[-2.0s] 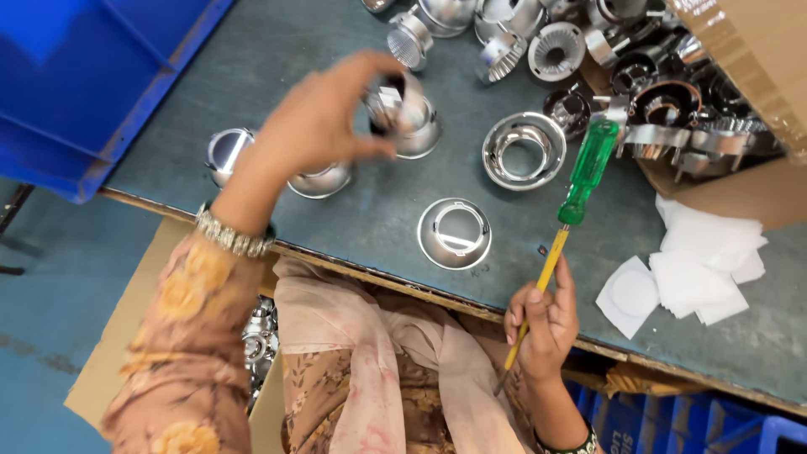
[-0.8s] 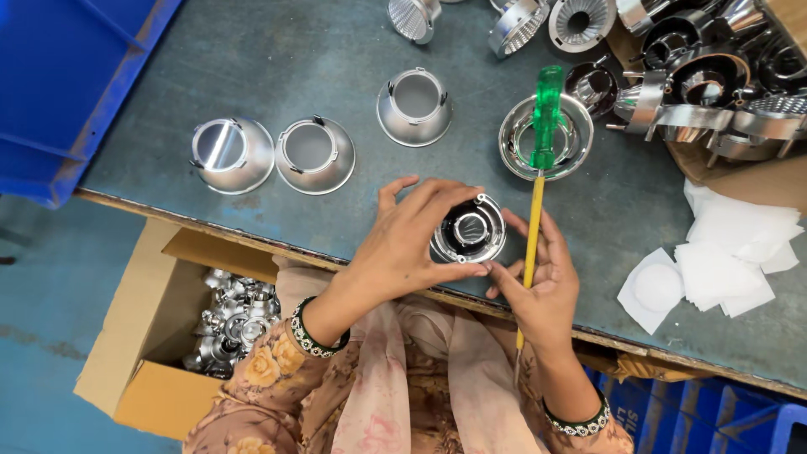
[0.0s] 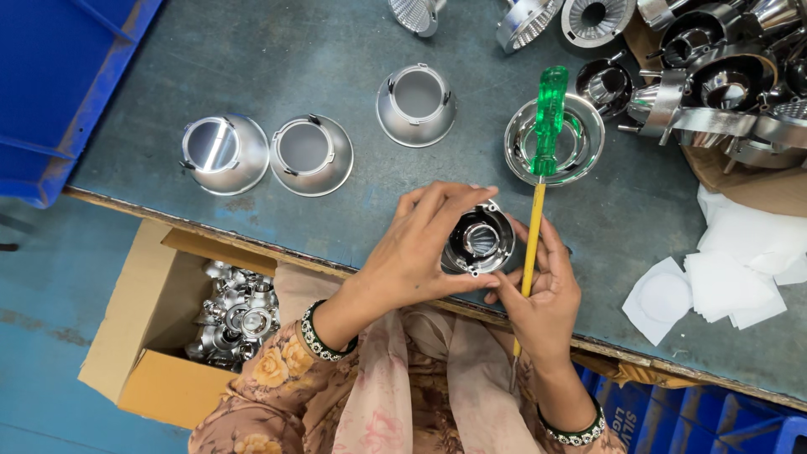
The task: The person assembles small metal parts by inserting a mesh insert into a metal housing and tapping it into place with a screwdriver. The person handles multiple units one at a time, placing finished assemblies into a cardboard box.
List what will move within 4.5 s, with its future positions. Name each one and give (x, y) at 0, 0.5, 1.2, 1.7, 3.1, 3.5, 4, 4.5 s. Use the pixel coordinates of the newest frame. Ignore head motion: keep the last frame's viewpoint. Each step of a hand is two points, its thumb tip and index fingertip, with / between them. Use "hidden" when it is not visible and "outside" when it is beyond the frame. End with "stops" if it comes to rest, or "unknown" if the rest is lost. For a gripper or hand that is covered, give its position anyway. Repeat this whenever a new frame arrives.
green-handled yellow screwdriver: (538, 202) (539, 199) (546, 204) (600, 323) (543, 305) (604, 350) (558, 302) (562, 211)
silver conical metal housing: (474, 245) (481, 240) (487, 244) (469, 238) (457, 253) (462, 248) (468, 246) (278, 313)
ribbed chrome insert: (480, 238) (485, 230) (491, 236) (478, 232) (477, 238) (475, 240) (480, 238) (271, 266)
left hand: (491, 285)/(491, 191) (506, 279)/(495, 193) (509, 262)/(497, 197) (499, 282)/(474, 175) (473, 282)/(460, 186) (488, 284)/(462, 202) (491, 281)/(465, 198) (284, 291)/(298, 231)
right hand: (494, 270)/(541, 214) (499, 271)/(542, 213) (508, 274)/(546, 224) (581, 370)/(589, 335) (546, 372)/(551, 328) (587, 397)/(606, 353) (568, 366)/(580, 322) (547, 272)/(563, 223)

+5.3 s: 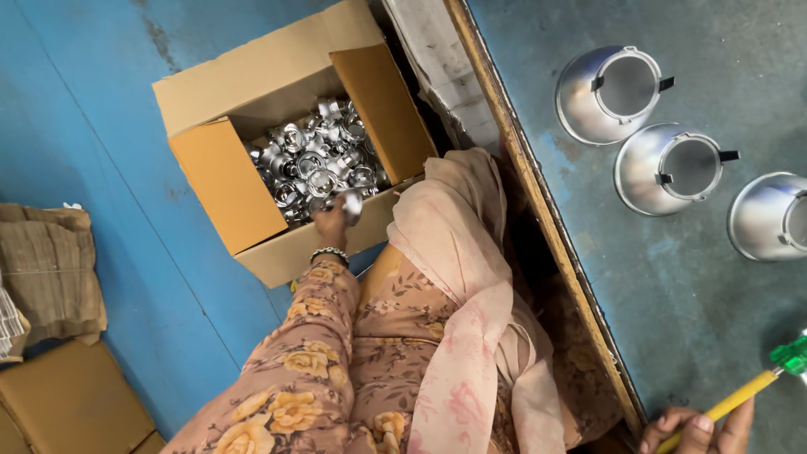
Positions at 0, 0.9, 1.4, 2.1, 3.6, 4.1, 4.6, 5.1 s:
green-handled yellow screwdriver: (757, 386) (744, 397) (742, 410) (769, 443) (764, 453) (767, 445) (763, 397) (767, 400)
silver conical metal housing: (668, 169) (668, 169) (664, 179) (670, 354) (656, 340) (656, 340) (649, 333) (652, 334)
ribbed chrome insert: outside outside outside outside outside outside (697, 320) (641, 318)
left hand: (345, 181)/(330, 183) (517, 149)/(504, 135) (657, 227)/(748, 126) (648, 377)/(791, 384) outside outside (664, 294)/(687, 259) (579, 338)/(658, 273)
right hand: (706, 416)/(755, 399) (689, 428)/(734, 403) (682, 441)/(728, 417) outside/(742, 437) outside/(737, 442) (689, 451)/(732, 428) (661, 399)/(738, 394) (663, 399)/(733, 393)

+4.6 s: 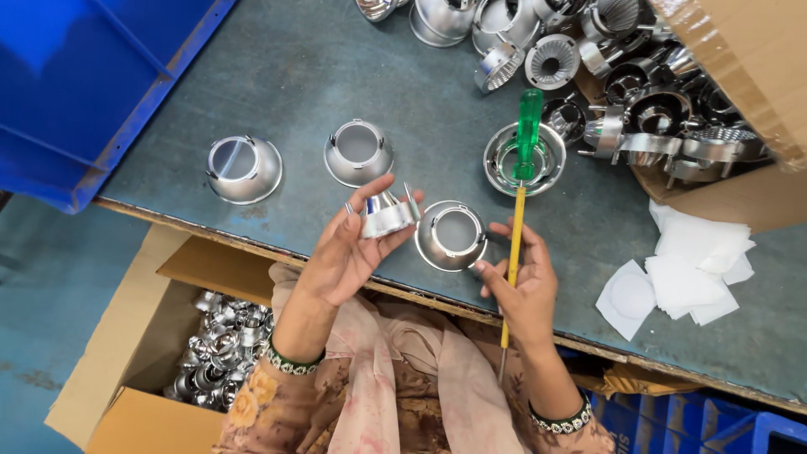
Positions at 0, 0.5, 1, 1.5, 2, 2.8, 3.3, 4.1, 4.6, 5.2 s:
green-handled yellow screwdriver: (520, 208) (524, 207) (519, 203) (514, 207) (504, 211) (506, 211) (506, 209) (506, 213) (510, 214) (575, 307)
silver conical metal housing: (450, 235) (454, 233) (456, 232) (455, 233) (451, 244) (465, 243) (464, 241) (466, 245) (469, 250) (453, 236)
ribbed chrome insert: (387, 213) (376, 239) (376, 242) (390, 217) (460, 221) (467, 225) (464, 224) (471, 228) (472, 232) (453, 224)
left hand: (356, 217)/(385, 184) (386, 281)/(368, 207) (394, 294)/(376, 192) (400, 258)/(400, 175) (435, 260)/(484, 193) (472, 269)/(485, 196) (479, 270)/(484, 194) (479, 267)/(484, 203) (479, 269)/(483, 208) (482, 271)/(450, 187)
right hand: (484, 265)/(514, 219) (486, 264)/(515, 221) (481, 263)/(511, 219) (478, 264)/(509, 218) (473, 269)/(501, 224) (477, 270)/(503, 228) (478, 270)/(504, 227) (476, 273)/(501, 230) (482, 274)/(507, 229) (567, 364)/(580, 320)

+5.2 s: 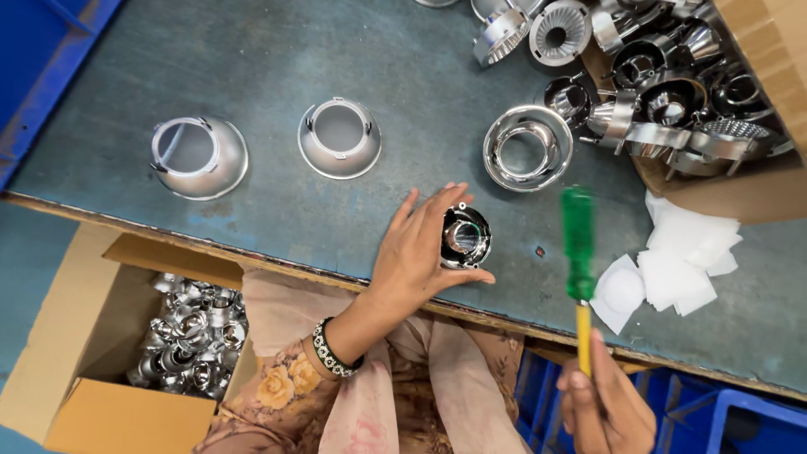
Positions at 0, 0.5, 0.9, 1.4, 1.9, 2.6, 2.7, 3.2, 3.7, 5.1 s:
green-handled yellow screwdriver: (583, 315) (527, 297) (528, 314) (513, 321) (588, 334) (555, 301) (554, 296) (519, 214) (517, 191) (587, 231)
silver conical metal housing: (458, 242) (460, 242) (451, 249) (445, 248) (458, 256) (461, 251) (463, 250) (193, 297) (217, 333) hidden
silver conical metal housing: (200, 156) (200, 156) (200, 156) (200, 156) (200, 156) (200, 156) (200, 156) (200, 156) (200, 156) (439, 244)
ribbed chrome insert: (463, 236) (467, 236) (463, 237) (454, 232) (466, 251) (470, 245) (471, 246) (167, 303) (204, 339) hidden
left hand: (491, 283)/(458, 191) (489, 280)/(460, 192) (444, 281)/(467, 194) (471, 286)/(436, 187) (487, 290)/(458, 214) (491, 283)/(462, 207) (491, 285)/(463, 207) (163, 314)/(178, 294) (227, 333)/(194, 332) (445, 283)/(423, 203)
right hand: (573, 373)/(588, 330) (550, 356)/(562, 317) (533, 370)/(539, 327) (525, 379)/(526, 336) (571, 382)/(582, 338) (553, 357)/(562, 315) (552, 349)/(562, 308) (516, 264)/(528, 220) (510, 237)/(526, 195) (573, 282)/(587, 235)

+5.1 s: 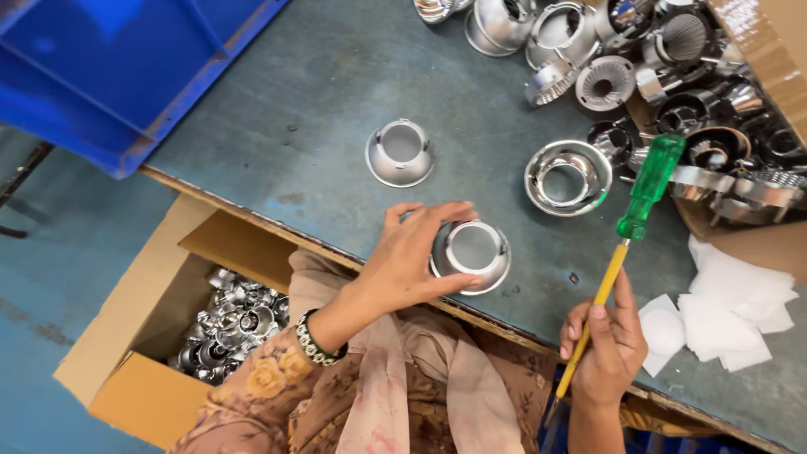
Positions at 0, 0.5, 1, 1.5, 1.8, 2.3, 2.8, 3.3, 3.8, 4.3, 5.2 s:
green-handled yellow screwdriver: (617, 260) (604, 261) (602, 258) (612, 266) (615, 270) (614, 267) (617, 266) (616, 266) (620, 269) (578, 247) (562, 249)
silver conical metal housing: (400, 153) (400, 153) (405, 205) (413, 221) stops
silver conical metal housing: (472, 256) (493, 256) (493, 256) (493, 256) (493, 256) (493, 256) (493, 256) (493, 256) (493, 256) (493, 256) (481, 263)
ribbed chrome insert: (552, 82) (552, 82) (552, 82) (552, 82) (551, 82) (490, 155) (468, 142) (478, 169) (493, 167) (441, 254) (492, 255)
left hand: (473, 283)/(462, 206) (427, 198)/(402, 116) (396, 231)/(413, 147) (462, 183)/(475, 123) (552, 103)/(550, 66) (476, 154)/(490, 147) (481, 180)/(496, 104) (460, 205)/(520, 157) (497, 221)/(514, 131) (455, 290)/(440, 216) (497, 293)/(512, 211)
right hand: (600, 307)/(618, 265) (589, 303)/(608, 265) (586, 305)/(605, 267) (594, 314)/(612, 277) (594, 315)/(615, 277) (595, 314)/(615, 277) (589, 309)/(619, 274) (583, 305)/(610, 273) (578, 300)/(592, 280) (537, 281)/(557, 273) (509, 285)/(545, 272)

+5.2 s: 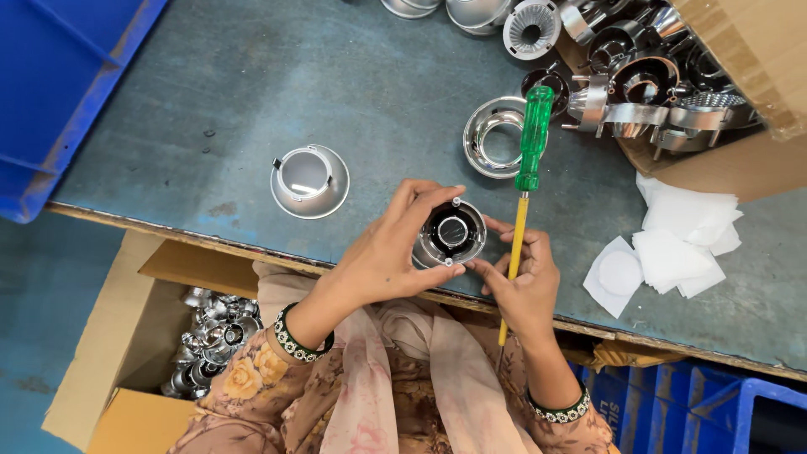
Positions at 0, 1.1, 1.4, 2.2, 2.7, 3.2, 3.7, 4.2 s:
green-handled yellow screwdriver: (521, 212) (521, 219) (525, 223) (608, 316) (543, 304) (496, 317) (644, 314) (571, 304)
silver conical metal housing: (445, 240) (461, 246) (465, 253) (457, 236) (446, 236) (437, 207) (459, 209) (454, 220)
ribbed chrome insert: (454, 231) (464, 217) (470, 220) (456, 223) (446, 224) (438, 197) (459, 195) (454, 197)
left hand: (457, 273)/(457, 189) (485, 257)/(473, 196) (486, 258)/(475, 198) (481, 269)/(446, 170) (450, 275)/(461, 176) (471, 255)/(413, 166) (478, 239)/(450, 165) (478, 241)/(444, 174)
right hand: (474, 258)/(507, 238) (483, 264)/(510, 245) (489, 268)/(512, 244) (574, 358)/(592, 315) (546, 354)/(554, 311) (507, 364)/(506, 323) (617, 360)/(635, 319) (565, 342)/(560, 317)

